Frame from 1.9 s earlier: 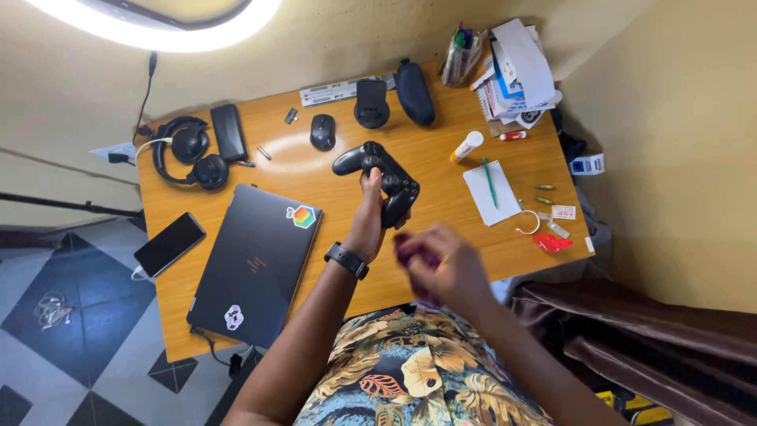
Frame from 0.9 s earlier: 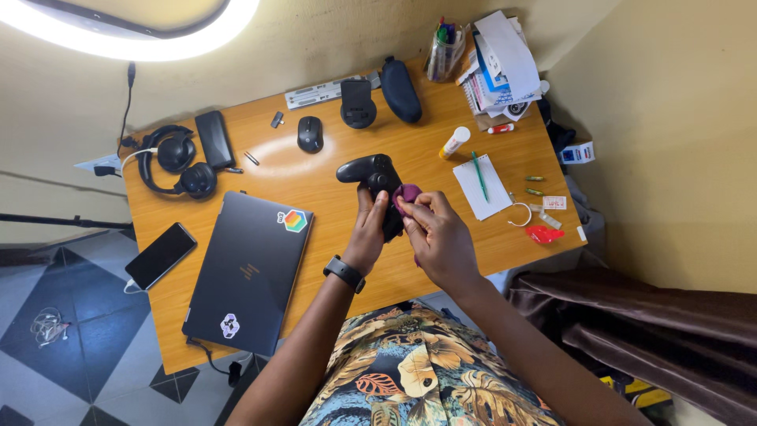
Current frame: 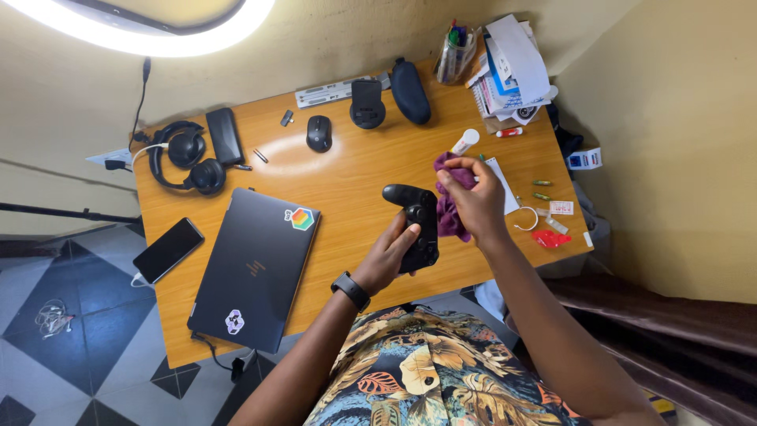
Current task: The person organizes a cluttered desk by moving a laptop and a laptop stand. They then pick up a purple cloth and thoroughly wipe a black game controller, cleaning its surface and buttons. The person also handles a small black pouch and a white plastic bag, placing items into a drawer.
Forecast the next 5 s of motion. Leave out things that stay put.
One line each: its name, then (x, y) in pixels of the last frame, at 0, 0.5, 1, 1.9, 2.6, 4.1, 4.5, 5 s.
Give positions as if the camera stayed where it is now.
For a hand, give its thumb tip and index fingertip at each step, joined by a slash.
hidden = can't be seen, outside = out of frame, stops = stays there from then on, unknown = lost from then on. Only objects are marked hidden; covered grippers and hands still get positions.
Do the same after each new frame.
black game controller: (418, 221) (425, 231) (417, 235) (407, 225) (396, 216) (391, 211) (394, 211) (388, 210)
purple cloth: (451, 199) (428, 188) (410, 197) (434, 225) (449, 244) (435, 237) (435, 248) (424, 247)
left hand: (415, 227)/(422, 208) (425, 238)/(429, 214) (414, 237)/(424, 228) (412, 232)/(409, 211) (395, 221)/(402, 206) (372, 202)/(397, 218) (377, 206)/(398, 205) (369, 202)/(393, 213)
right hand: (436, 171)/(442, 165) (418, 171)/(424, 164) (413, 199)/(407, 183) (428, 220)/(421, 214) (439, 211)/(436, 204) (429, 211)/(416, 211) (427, 221)/(416, 221) (411, 236)/(405, 226)

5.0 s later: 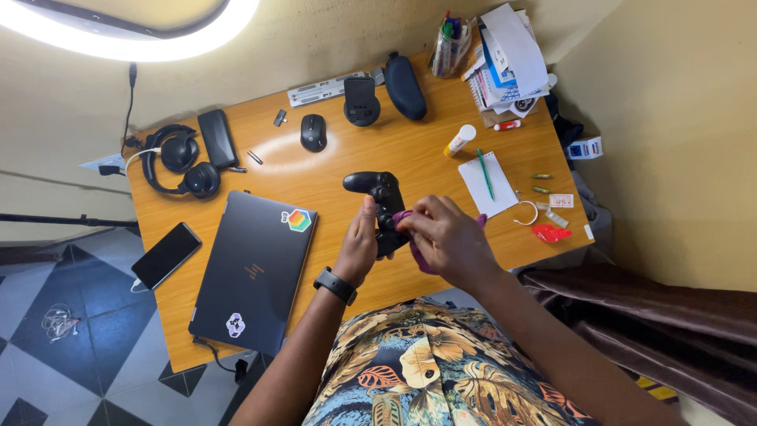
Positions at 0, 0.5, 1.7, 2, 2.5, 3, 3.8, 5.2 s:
black game controller: (386, 208) (388, 210) (380, 210) (389, 214) (397, 216) (372, 215) (397, 202) (412, 227)
purple cloth: (421, 246) (426, 263) (405, 231) (413, 215) (425, 209) (437, 236) (462, 235) (454, 208)
left hand: (366, 201)/(391, 211) (375, 202)/(396, 204) (379, 210)/(395, 211) (387, 211)/(406, 213) (379, 208)/(399, 204) (349, 191)/(375, 192) (381, 180)/(398, 179) (399, 205)/(419, 209)
right hand: (408, 235)/(402, 225) (414, 239)/(404, 231) (402, 214)/(398, 195) (411, 186)/(411, 174) (425, 191)/(423, 169) (439, 219)/(439, 200) (458, 223)/(454, 200) (441, 197)/(442, 176)

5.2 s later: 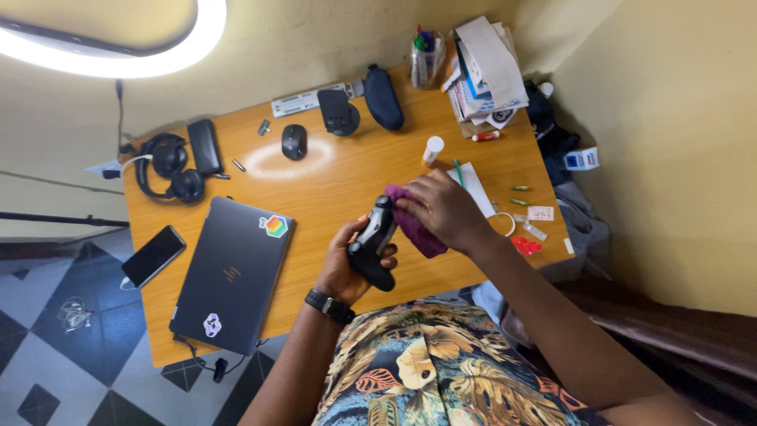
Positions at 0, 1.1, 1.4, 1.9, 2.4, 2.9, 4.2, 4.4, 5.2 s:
black game controller: (375, 240) (356, 211) (356, 199) (359, 203) (369, 207) (401, 205) (374, 181) (368, 180) (368, 177)
purple cloth: (416, 222) (378, 241) (374, 253) (393, 242) (391, 241) (438, 233) (382, 248) (407, 243) (396, 259)
left hand: (362, 219)/(382, 222) (339, 196)/(363, 197) (337, 191)/(361, 191) (339, 186)/(363, 189) (347, 197)/(374, 203) (364, 211)/(381, 229) (358, 202)/(363, 208) (345, 196)/(356, 207) (341, 197)/(355, 207)
right hand: (402, 211)/(405, 191) (394, 254)/(386, 245) (377, 240)/(371, 219) (391, 252)/(401, 232) (392, 244)/(402, 209) (446, 202)/(446, 193) (381, 222)/(376, 213) (408, 221)/(409, 214) (402, 227)/(400, 220)

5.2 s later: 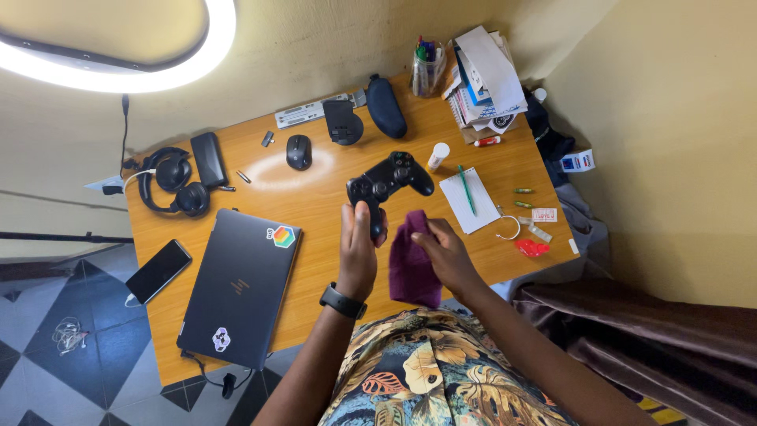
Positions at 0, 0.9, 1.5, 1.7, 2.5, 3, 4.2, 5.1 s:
black game controller: (386, 182) (385, 187) (389, 205) (391, 209) (398, 210) (397, 209) (388, 196) (394, 182)
purple cloth: (413, 263) (416, 236) (416, 231) (420, 228) (420, 237) (417, 237) (404, 249) (453, 271)
left hand: (360, 204)/(373, 212) (362, 203)/(372, 211) (384, 213)/(385, 220) (380, 219)/(385, 229) (393, 225)/(385, 224) (392, 224)/(389, 229) (354, 210)/(369, 221) (371, 194)/(378, 204)
right hand: (418, 231)/(415, 224) (423, 217)/(423, 205) (408, 227)/(403, 203) (423, 234)/(410, 216) (415, 218)/(421, 207) (422, 231)/(414, 214) (423, 240)/(420, 221) (467, 248)/(471, 235)

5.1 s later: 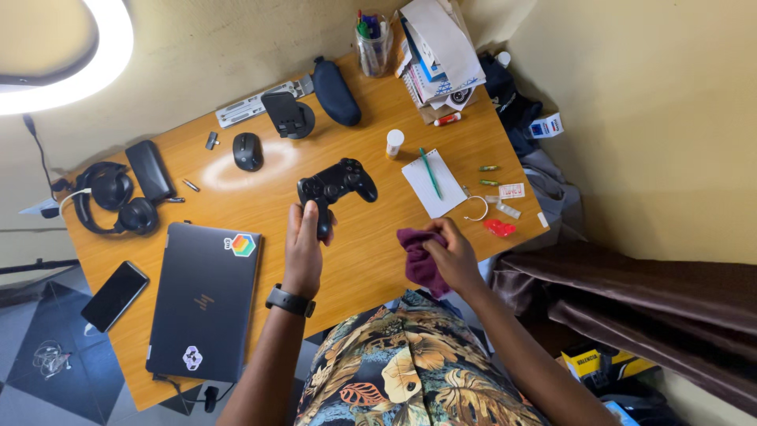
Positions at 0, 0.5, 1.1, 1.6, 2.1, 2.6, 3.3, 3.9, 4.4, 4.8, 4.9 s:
black game controller: (334, 187) (381, 154) (449, 91) (406, 90) (407, 86) (397, 111) stops
purple cloth: (423, 260) (399, 248) (399, 248) (399, 248) (399, 248) (399, 248) (389, 234) (368, 199) stops
white and yellow tube: (394, 143) (394, 143) (394, 143) (389, 151) (375, 156) (363, 154) (471, 295) (479, 299) (487, 303) (499, 304) (492, 299)
left hand: (310, 203)/(321, 211) (339, 166)/(358, 177) (413, 80)/(403, 74) (405, 129)/(398, 104) (379, 136)/(373, 120) (364, 134)/(349, 127) (379, 243)/(391, 222) (447, 288)/(443, 268) (449, 275)/(443, 257) (468, 316)/(458, 295) (471, 320)/(461, 298)
right hand: (424, 243)/(428, 229) (428, 159)/(422, 137) (460, 118)/(463, 94) (401, 107)/(424, 101) (400, 106)/(429, 104) (420, 137)/(424, 137) (487, 289)/(473, 278) (489, 293)/(482, 293) (496, 295)/(488, 297) (503, 296)/(497, 293) (496, 293)/(503, 287)

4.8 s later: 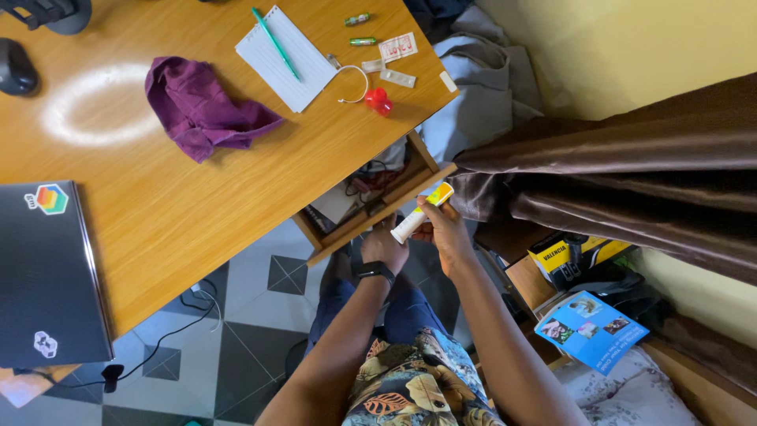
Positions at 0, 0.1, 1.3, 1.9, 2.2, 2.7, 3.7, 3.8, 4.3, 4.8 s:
white and yellow tube: (422, 212) (411, 207) (356, 161) (356, 161) (356, 161) (356, 161) hidden hidden hidden hidden
pair of green batteries: (360, 31) (360, 31) (359, 23) outside (456, 86) (413, 186) (378, 190) (359, 209) (265, 270) hidden
white ring-shaped band: (351, 84) (351, 84) (351, 84) (351, 84) (351, 84) (351, 84) (351, 84) (351, 84) (351, 84) (383, 83)
left hand: (404, 234)/(391, 213) (408, 238)/(395, 216) (387, 235)/(388, 236) (388, 243)/(386, 238) (391, 249)/(373, 223) (367, 225)/(364, 210) (335, 212)/(332, 202) (324, 215)/(334, 210) (246, 258)/(263, 253) (212, 261)/(230, 260)
right hand: (420, 201)/(420, 199) (412, 198)/(427, 191) (361, 37)/(352, 2) (349, 2)/outside (469, 59)/(460, 72) (412, 173)/(407, 180) (371, 173)/(363, 183) (351, 187)/(339, 200) (342, 60)/(348, 59) (384, 89)/(391, 73)

